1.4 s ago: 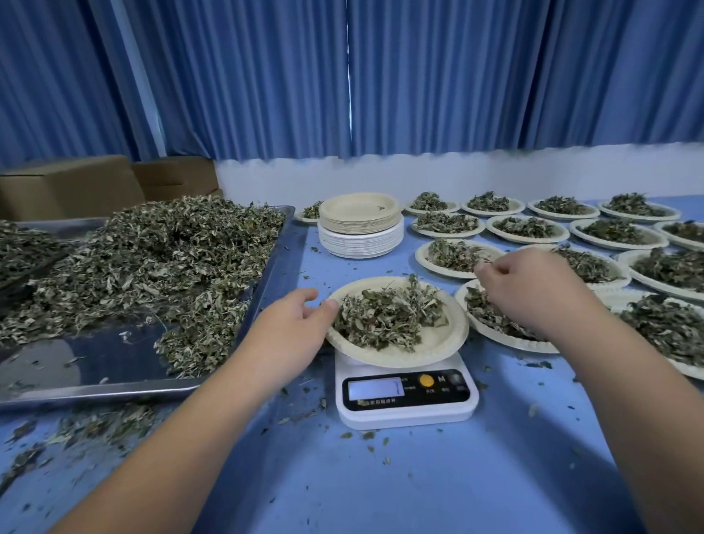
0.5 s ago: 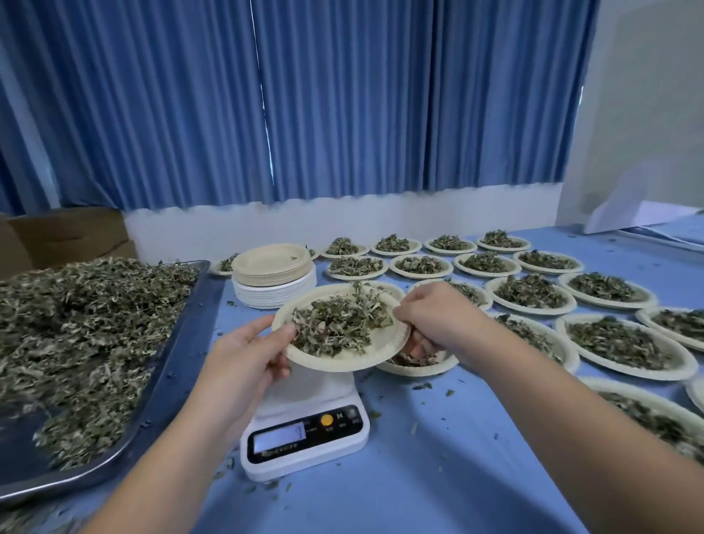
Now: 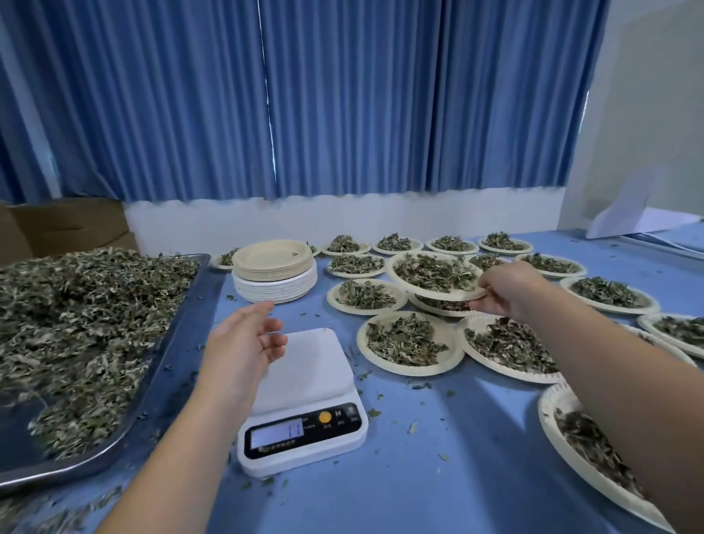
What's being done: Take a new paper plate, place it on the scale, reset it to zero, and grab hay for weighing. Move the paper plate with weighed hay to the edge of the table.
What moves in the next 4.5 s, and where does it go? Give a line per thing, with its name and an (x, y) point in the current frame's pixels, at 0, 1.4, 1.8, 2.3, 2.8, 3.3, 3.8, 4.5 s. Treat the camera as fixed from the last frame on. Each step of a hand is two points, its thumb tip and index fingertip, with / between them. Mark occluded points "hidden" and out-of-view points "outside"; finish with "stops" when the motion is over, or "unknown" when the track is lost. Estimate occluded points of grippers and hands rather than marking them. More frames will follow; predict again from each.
paper plate with hay: (438, 275) (440, 299) stops
beige paper plate: (272, 255) (272, 255) (272, 255) (262, 255) (260, 237) (274, 318) (295, 358) (297, 357)
left hand: (271, 305)/(275, 302) (232, 328)/(236, 330) (222, 329)/(228, 326) (215, 326)/(221, 326) (216, 328)/(220, 325) (213, 331)/(221, 323) (212, 322)/(220, 319) (149, 368)/(114, 393)
right hand: (484, 286)/(483, 288) (338, 271)/(339, 272) (267, 265)/(269, 248) (270, 267)/(270, 267) (271, 253)/(270, 257) (297, 338)/(280, 333) (324, 379)/(298, 375) (348, 315)/(337, 316)

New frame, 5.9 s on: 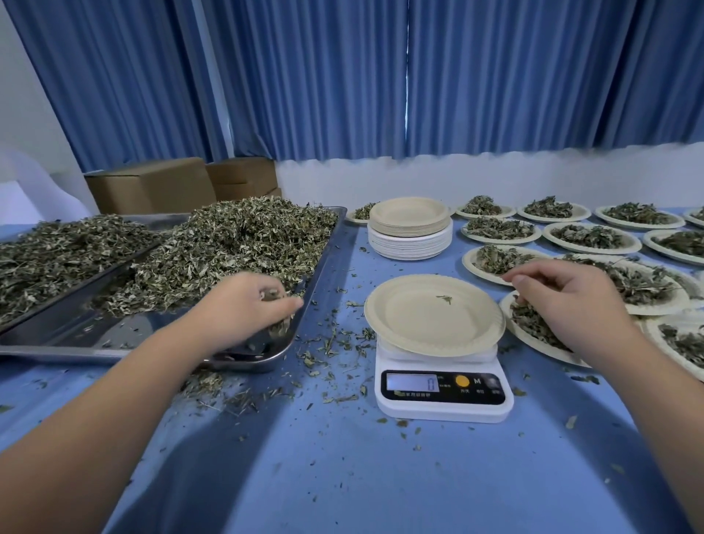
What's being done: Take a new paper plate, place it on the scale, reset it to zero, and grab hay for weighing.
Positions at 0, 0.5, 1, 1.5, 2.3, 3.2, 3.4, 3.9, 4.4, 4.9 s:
handful of hay: (274, 305) (426, 240) (432, 314) (432, 314) (432, 314) (432, 314) (432, 314) (432, 314) (432, 314) hidden
handful of hay: hidden hidden hidden hidden hidden hidden (270, 335) (317, 269) (455, 276) (443, 297)
left hand: (301, 301)/(287, 316) (453, 237)/(433, 254) (434, 260)/(434, 265) (304, 271)/(296, 278) (306, 287)/(292, 298) (297, 329)/(256, 361) (293, 326)/(261, 352) (334, 255)/(324, 280) (481, 242)/(468, 258) (372, 238)/(383, 244)

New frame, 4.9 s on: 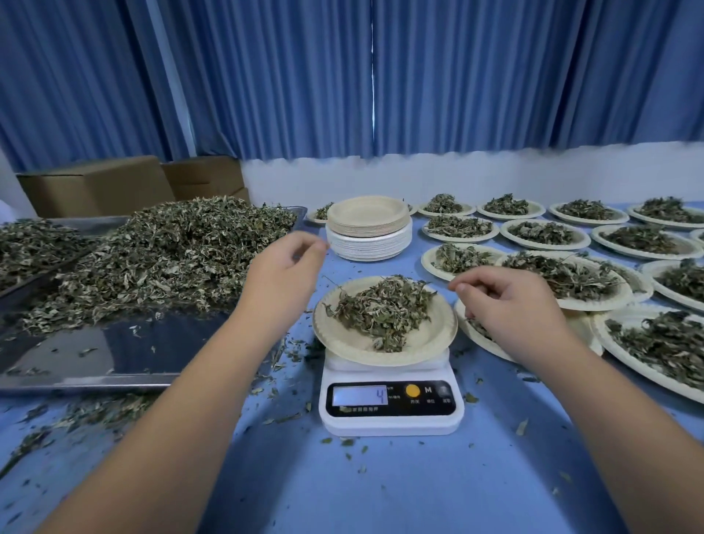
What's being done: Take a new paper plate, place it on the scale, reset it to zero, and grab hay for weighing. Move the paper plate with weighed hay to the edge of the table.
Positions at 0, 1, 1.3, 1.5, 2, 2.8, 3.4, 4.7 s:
beige paper plate: (385, 319) (383, 312) (407, 295) (462, 292) outside outside outside hidden
left hand: (317, 240)/(329, 245) (314, 292)/(328, 290) (342, 279)/(355, 269) (379, 277)/(396, 279) (547, 280)/(567, 277) outside (608, 295)/(623, 297) (306, 290)/(316, 288)
right hand: (459, 284)/(447, 290) (450, 297)/(445, 321) (477, 285)/(469, 290) (538, 285)/(531, 289) outside outside outside (368, 220)/(374, 204)

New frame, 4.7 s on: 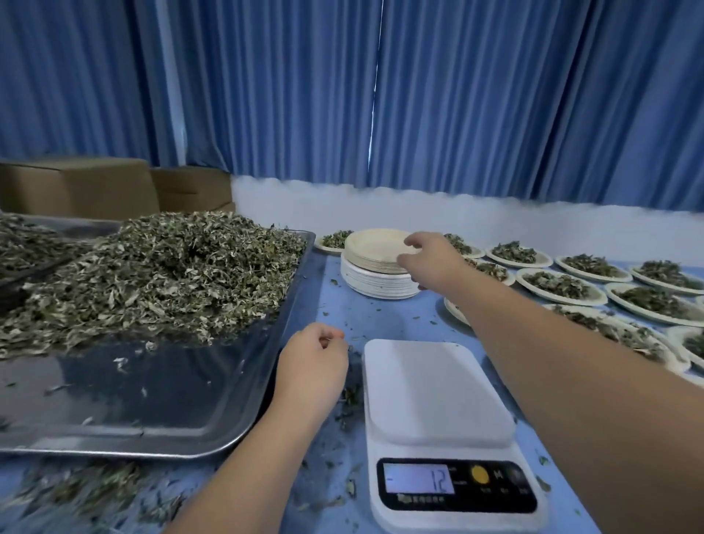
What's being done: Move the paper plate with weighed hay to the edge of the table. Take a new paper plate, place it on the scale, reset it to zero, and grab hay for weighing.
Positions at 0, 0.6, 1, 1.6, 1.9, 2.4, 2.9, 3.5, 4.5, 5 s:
beige paper plate: (381, 246) (381, 246) (381, 246) (380, 244) (381, 236) (396, 256) (423, 367) (437, 381) stops
right hand: (400, 257)/(404, 240) (398, 262)/(385, 262) (398, 251)/(393, 261) (402, 260)/(398, 265) (394, 240)/(391, 244) (424, 292)/(410, 291) (485, 410)/(463, 410) (497, 350)/(479, 358) (506, 310)/(485, 309) (502, 315)/(480, 314)

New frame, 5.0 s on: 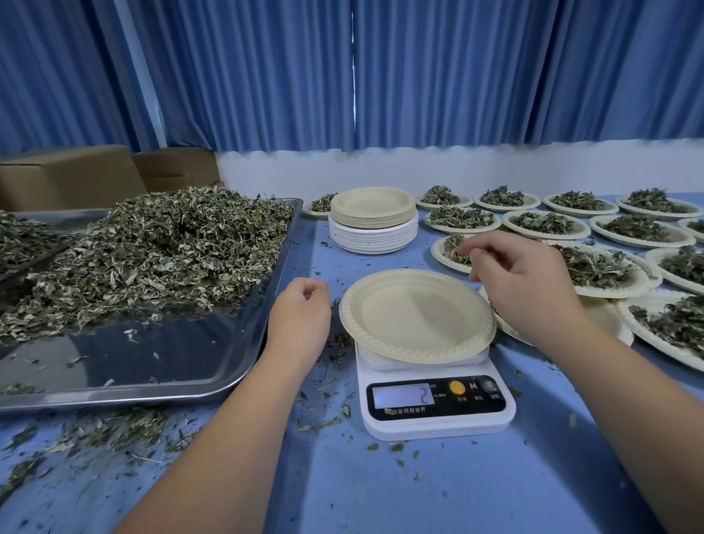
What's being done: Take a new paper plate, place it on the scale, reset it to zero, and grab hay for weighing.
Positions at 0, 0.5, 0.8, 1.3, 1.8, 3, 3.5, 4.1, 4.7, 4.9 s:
left hand: (318, 284)/(328, 279) (326, 281)/(336, 278) (324, 283)/(333, 278) (323, 286)/(333, 283) (324, 287)/(334, 284) (231, 252)/(241, 262) (231, 228)/(217, 199) (234, 277)/(230, 250) (254, 279)/(244, 284) (265, 302)/(245, 316)
right hand: (476, 250)/(455, 252) (491, 274)/(498, 290) (514, 296)/(522, 313) (491, 394)/(534, 417) (488, 396)/(532, 420) (448, 243)/(441, 249) (446, 244)/(434, 248) (454, 237)/(443, 245) (462, 235)/(448, 244) (462, 237)/(447, 246)

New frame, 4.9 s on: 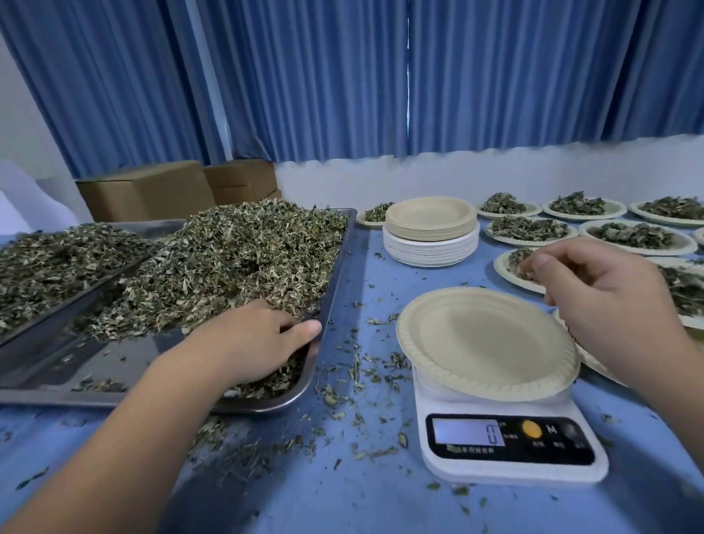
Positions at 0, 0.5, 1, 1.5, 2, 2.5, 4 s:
handful of hay: hidden hidden hidden (280, 326) (269, 288) (452, 212) (485, 330)
left hand: (321, 318)/(301, 329) (338, 339)/(303, 357) (356, 381)/(292, 378) (308, 338)/(302, 330) (298, 285)/(286, 288) (474, 212)/(446, 225) (316, 326)/(280, 340)
right hand: (538, 257)/(520, 267) (537, 258)/(522, 269) (535, 262)/(517, 272) (539, 258)/(525, 271) (544, 258)/(528, 268) (576, 248)/(559, 261) (558, 264)/(536, 274)

